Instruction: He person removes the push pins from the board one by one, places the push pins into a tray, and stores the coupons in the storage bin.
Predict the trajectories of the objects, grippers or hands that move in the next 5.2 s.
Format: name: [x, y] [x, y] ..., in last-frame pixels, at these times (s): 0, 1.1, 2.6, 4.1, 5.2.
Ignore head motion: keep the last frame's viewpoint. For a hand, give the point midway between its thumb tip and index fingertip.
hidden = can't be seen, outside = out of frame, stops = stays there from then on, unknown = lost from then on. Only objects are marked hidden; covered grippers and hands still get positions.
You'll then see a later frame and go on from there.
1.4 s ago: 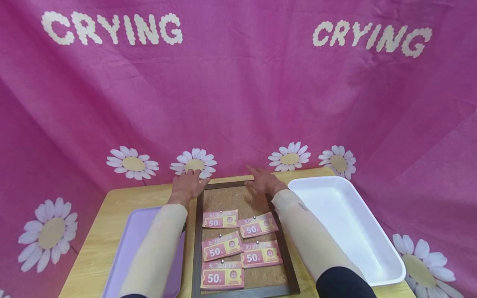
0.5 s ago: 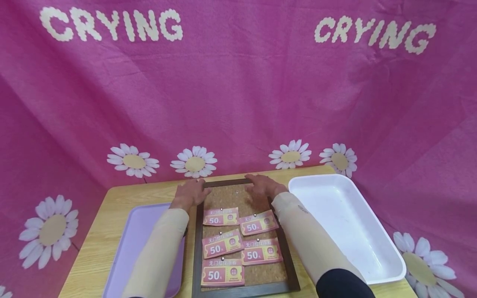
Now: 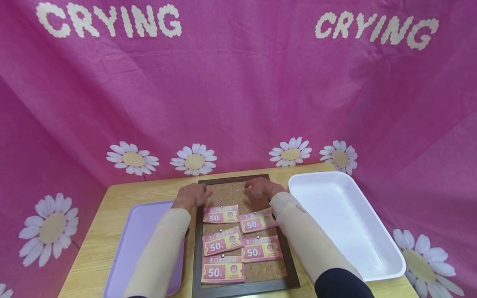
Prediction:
left hand: [213, 189] [216, 204] [224, 203] stops
right hand: [247, 189] [242, 201] [239, 205] stops

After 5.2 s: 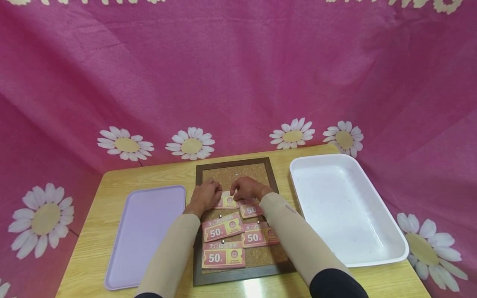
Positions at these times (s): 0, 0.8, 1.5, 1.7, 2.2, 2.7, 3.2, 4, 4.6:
pink and yellow coupon: [224, 200] [224, 200] [224, 200] [224, 199] [224, 198] [225, 195] [228, 191] [237, 187] [241, 186]
left hand: [225, 190] [223, 190] [225, 190] [225, 190] [225, 189] [223, 187] [220, 186] [216, 185] [211, 187]
right hand: [237, 195] [237, 195] [237, 195] [237, 195] [238, 193] [238, 189] [242, 183] [249, 175] [252, 173]

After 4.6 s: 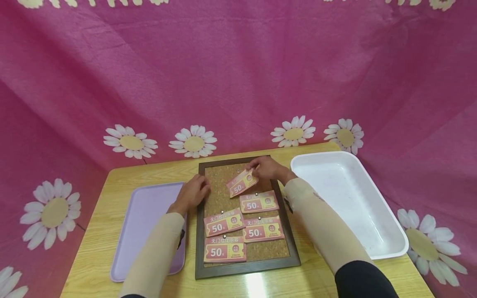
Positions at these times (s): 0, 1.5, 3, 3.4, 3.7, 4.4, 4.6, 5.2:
pink and yellow coupon: [242, 183] [261, 173] [291, 168] [303, 171] [309, 172] [316, 181] [317, 183] [316, 188]
left hand: [213, 184] [191, 189] [176, 201] [174, 202] stops
right hand: [254, 170] [271, 161] [303, 158] [316, 162] [322, 164] [329, 173] [328, 175] [327, 180]

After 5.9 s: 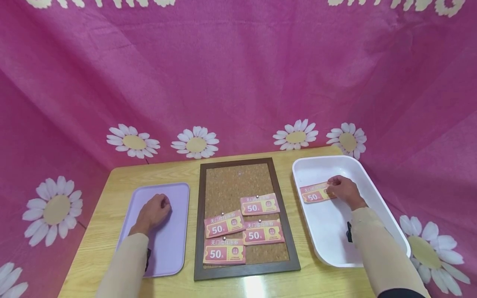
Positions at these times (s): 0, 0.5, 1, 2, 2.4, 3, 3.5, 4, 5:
left hand: [174, 203] [175, 200] [178, 200] [184, 199] [190, 199] [199, 197] [207, 195] [213, 196] [229, 198]
right hand: [327, 184] [329, 179] [323, 178] [315, 181] [312, 180] [303, 177] [293, 177] [285, 181] [272, 190]

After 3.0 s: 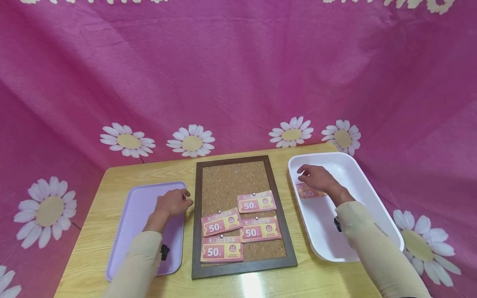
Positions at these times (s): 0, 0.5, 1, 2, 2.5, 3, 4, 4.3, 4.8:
left hand: [195, 195] [204, 194] [210, 195] [226, 196] [235, 198] [239, 196] [247, 197] [250, 195] [255, 194]
right hand: [299, 174] [289, 174] [281, 178] [269, 188] [268, 190] [265, 191] stops

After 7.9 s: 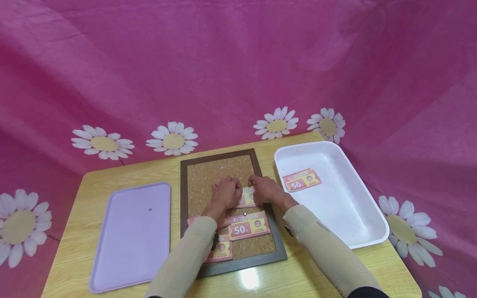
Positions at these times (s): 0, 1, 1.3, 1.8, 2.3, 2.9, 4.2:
pink and yellow coupon: [246, 197] [242, 192] [243, 188] [248, 183] [250, 179] [259, 175] [276, 174]
left hand: [243, 187] [230, 183] [225, 181] [219, 182] [211, 182] [202, 182] [179, 191]
right hand: [257, 190] [254, 183] [254, 182] [257, 177] [260, 175] [269, 171] [287, 170]

